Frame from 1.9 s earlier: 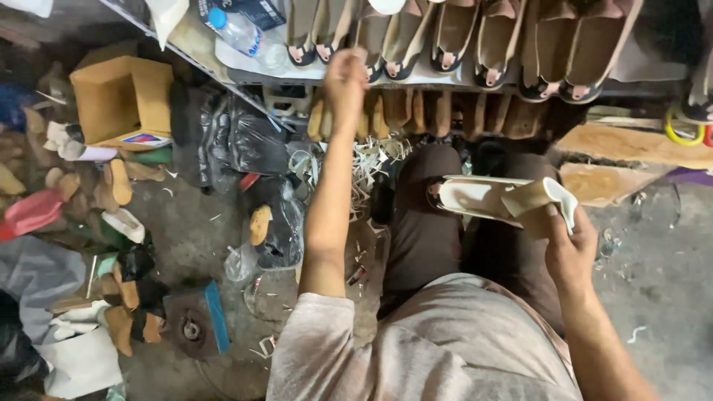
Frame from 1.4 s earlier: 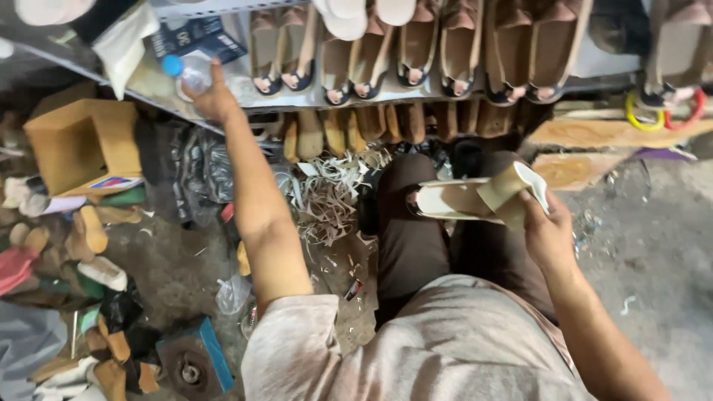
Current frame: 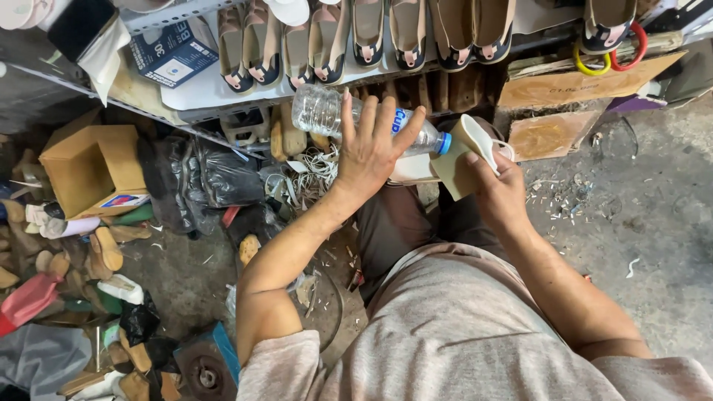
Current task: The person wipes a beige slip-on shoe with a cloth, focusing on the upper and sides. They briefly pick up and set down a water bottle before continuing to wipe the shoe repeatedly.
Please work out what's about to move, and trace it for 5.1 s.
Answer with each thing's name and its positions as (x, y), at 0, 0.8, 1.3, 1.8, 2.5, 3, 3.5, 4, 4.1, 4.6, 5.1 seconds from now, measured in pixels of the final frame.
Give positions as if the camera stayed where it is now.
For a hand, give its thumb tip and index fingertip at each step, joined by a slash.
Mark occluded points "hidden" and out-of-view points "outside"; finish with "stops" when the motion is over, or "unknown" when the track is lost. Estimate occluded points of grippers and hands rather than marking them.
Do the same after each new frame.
beige slip-on shoe with pink straps: (420, 167) (420, 167) (420, 167) (420, 167) (420, 167) (420, 167) (420, 167) (437, 165) (439, 169) (432, 164) (415, 134)
pale yellow wiping cloth: (462, 157) (460, 159) (460, 158) (463, 149) (506, 143) (503, 138) (520, 129) (527, 127) (529, 121) (578, 74) (427, 171)
clear water bottle with blue cap: (368, 121) (370, 119) (371, 111) (362, 111) (171, 91) (174, 74) (179, 78) stops
left hand: (397, 123)/(419, 108) (398, 120)/(424, 103) (404, 117)/(430, 101) (403, 116)/(374, 77) (177, 78)/(142, 92) (187, 60)/(161, 80) (202, 95)/(211, 103) (373, 162)/(382, 159) (379, 162)/(387, 160) (357, 189)/(408, 183) (357, 186)/(402, 175)
right hand: (464, 152)/(461, 157) (471, 153)/(464, 152) (471, 154)/(463, 152) (472, 145)/(466, 141) (515, 143)/(510, 129) (512, 140)/(508, 127) (527, 130)/(525, 115) (535, 126)/(540, 121) (537, 123)/(537, 117) (592, 83)/(586, 106) (461, 164)/(446, 143)

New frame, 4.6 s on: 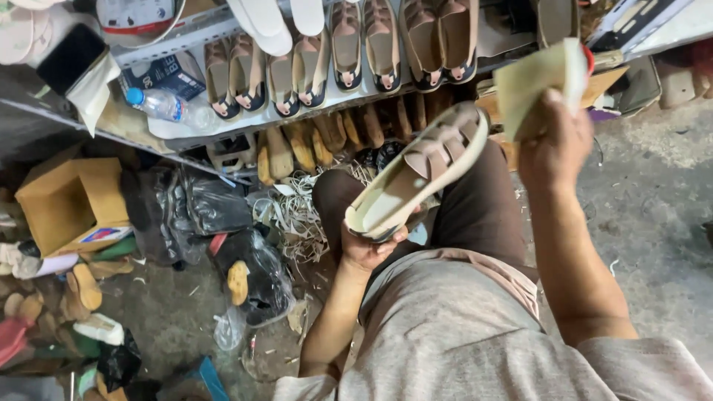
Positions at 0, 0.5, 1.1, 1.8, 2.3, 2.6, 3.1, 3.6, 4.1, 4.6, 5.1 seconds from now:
beige slip-on shoe with pink straps: (418, 173) (400, 147) (402, 137) (410, 121) (409, 124) (405, 134) (409, 148) (426, 158) (431, 172) (427, 184) (435, 157)
pale yellow wiping cloth: (540, 87) (413, 180) (436, 134) (417, 155) (447, 129) (456, 120) (471, 111) (510, 103) (494, 108) (447, 149) (414, 195)
left hand: (348, 203)/(396, 194) (348, 201)/(390, 188) (356, 186)/(399, 168) (368, 178)/(400, 169) (353, 170)/(405, 159) (349, 183)/(408, 168) (349, 189)/(404, 180) (375, 189)/(390, 157) (390, 213)/(399, 176) (391, 206)/(405, 177) (380, 205)/(394, 176)
right hand: (554, 95)/(551, 115) (444, 171)/(429, 153) (433, 175)/(415, 154) (440, 166)/(422, 150) (460, 145)/(447, 119) (479, 127)/(451, 111) (481, 129)/(468, 114) (518, 106)/(513, 96) (499, 117)/(493, 107) (464, 150)/(442, 138) (432, 204)/(410, 195)

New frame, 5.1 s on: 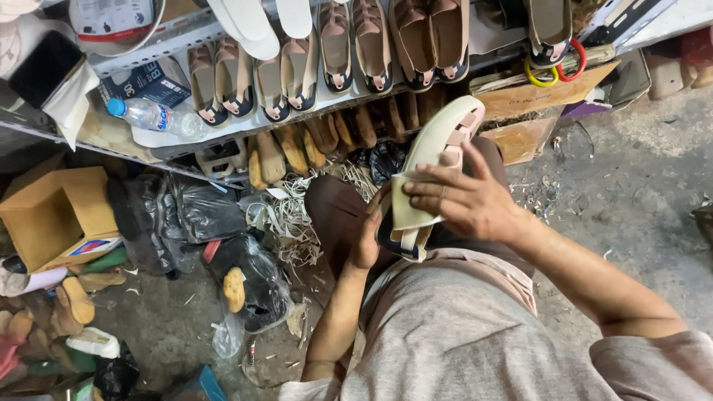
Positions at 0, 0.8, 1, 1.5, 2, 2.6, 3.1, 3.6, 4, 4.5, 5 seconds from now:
beige slip-on shoe with pink straps: (432, 162) (415, 177) (411, 180) (412, 176) (409, 179) (411, 169) (407, 169) (413, 168) (404, 158) (403, 154) (408, 159)
pale yellow wiping cloth: (412, 200) (461, 128) (436, 157) (454, 125) (444, 145) (450, 177) (442, 151) (477, 90) (461, 139) (451, 111) (450, 112)
left hand: (377, 210)/(390, 180) (368, 213)/(385, 179) (365, 207)/(382, 177) (359, 207)/(380, 178) (354, 203)/(374, 176) (355, 195)/(380, 177) (350, 195)/(375, 177) (355, 197)/(388, 186) (353, 192)/(383, 183) (344, 190)/(390, 194) (353, 183)/(386, 182)
right hand: (430, 210)/(408, 201) (473, 133)/(465, 115) (453, 170)/(435, 157) (472, 136)/(454, 127) (467, 139)/(448, 119) (476, 168)/(450, 161) (463, 162)/(449, 150) (490, 101)/(490, 87) (480, 151)/(476, 131) (465, 128)/(457, 112) (460, 132)/(451, 117)

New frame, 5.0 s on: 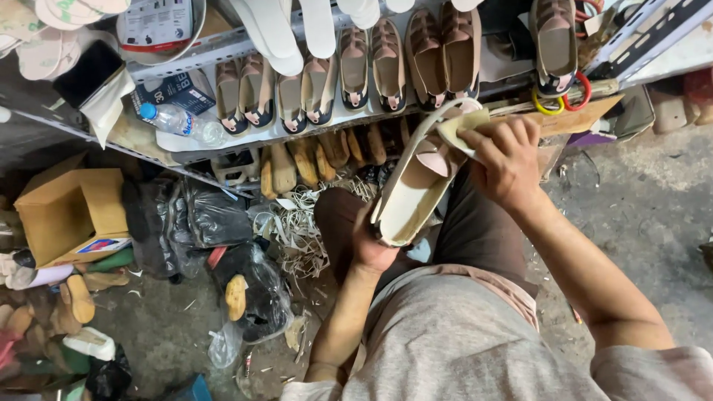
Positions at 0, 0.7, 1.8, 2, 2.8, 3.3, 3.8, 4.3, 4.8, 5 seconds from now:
pale yellow wiping cloth: (461, 130) (468, 141) (450, 154) (455, 163) (458, 172) (449, 178) (436, 189) (476, 145) (519, 123) (469, 154)
left hand: (365, 193)/(397, 194) (370, 197)/(393, 185) (372, 189)/(402, 196) (371, 186)/(402, 195) (372, 195)/(408, 208) (369, 198)/(404, 217) (375, 211)/(418, 207) (366, 218)/(413, 209) (368, 204)/(420, 212) (372, 199)/(398, 191)
right hand: (470, 150)/(462, 135) (471, 160)/(467, 144) (463, 173)/(458, 157) (463, 185)/(460, 166) (477, 190)/(469, 172) (467, 192)/(453, 172) (452, 205)/(439, 188) (488, 156)/(483, 143) (525, 125)/(524, 127) (476, 175)/(468, 159)

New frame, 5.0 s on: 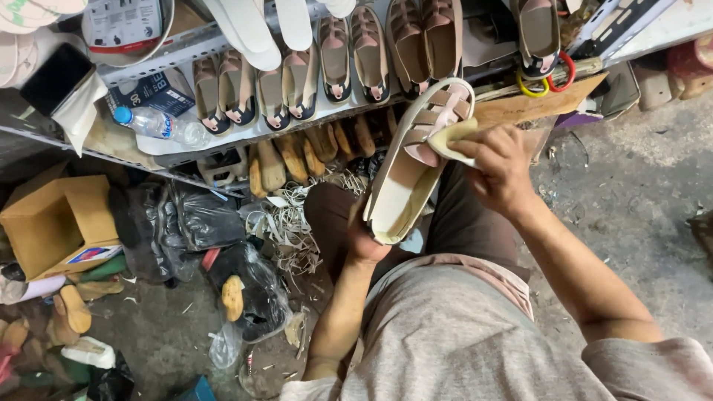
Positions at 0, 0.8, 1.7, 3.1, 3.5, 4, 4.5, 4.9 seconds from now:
pale yellow wiping cloth: (453, 141) (490, 91) (479, 126) (459, 127) (462, 141) (455, 145) (437, 155) (444, 155)
left hand: (358, 193)/(384, 183) (367, 198)/(381, 169) (349, 204)/(366, 174) (361, 206)/(376, 174) (348, 204)/(363, 173) (364, 198)/(377, 170) (375, 203)/(386, 171) (373, 204)/(384, 170)
right hand: (461, 162)/(453, 147) (508, 106)/(498, 92) (497, 136)/(486, 125) (481, 141)/(465, 131) (478, 152)/(469, 142) (468, 159)/(463, 147) (452, 171)/(444, 159) (462, 171)/(450, 156)

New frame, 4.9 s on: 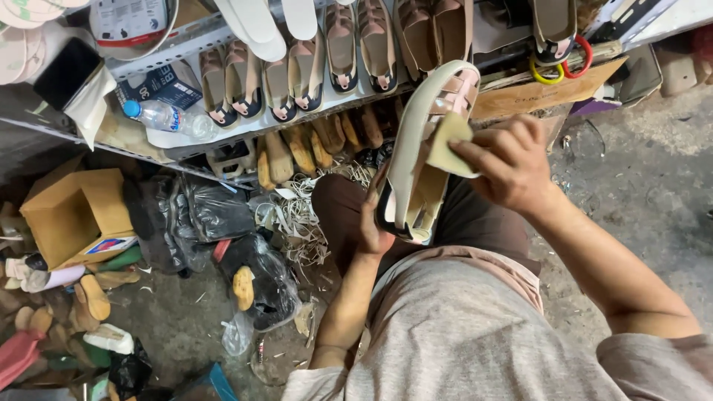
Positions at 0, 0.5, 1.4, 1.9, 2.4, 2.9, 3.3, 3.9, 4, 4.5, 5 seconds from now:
beige slip-on shoe with pink straps: (421, 154) (404, 135) (432, 119) (435, 108) (434, 123) (412, 122) (408, 116) (456, 110) (454, 116) (455, 129) (459, 151)
pale yellow wiping cloth: (451, 146) (495, 102) (449, 137) (420, 182) (467, 156) (472, 144) (455, 159) (444, 143) (436, 179) (441, 170) (461, 120)
left hand: (379, 196)/(389, 162) (346, 207)/(406, 182) (381, 161)/(428, 158) (392, 143)/(442, 136) (411, 150)/(439, 141) (410, 145)/(383, 132) (406, 152)/(380, 130) (425, 168)/(425, 132) (418, 165)/(421, 129) (424, 170)/(432, 137) (422, 177)/(434, 148)
right hand: (469, 162)/(456, 147) (512, 109)/(501, 97) (459, 156)/(453, 132) (430, 200)/(420, 182) (465, 187)/(468, 158) (473, 165)/(474, 145) (457, 189)/(454, 166) (454, 176)/(453, 149) (448, 202)/(443, 182) (459, 182)/(451, 177) (474, 137)/(465, 125)

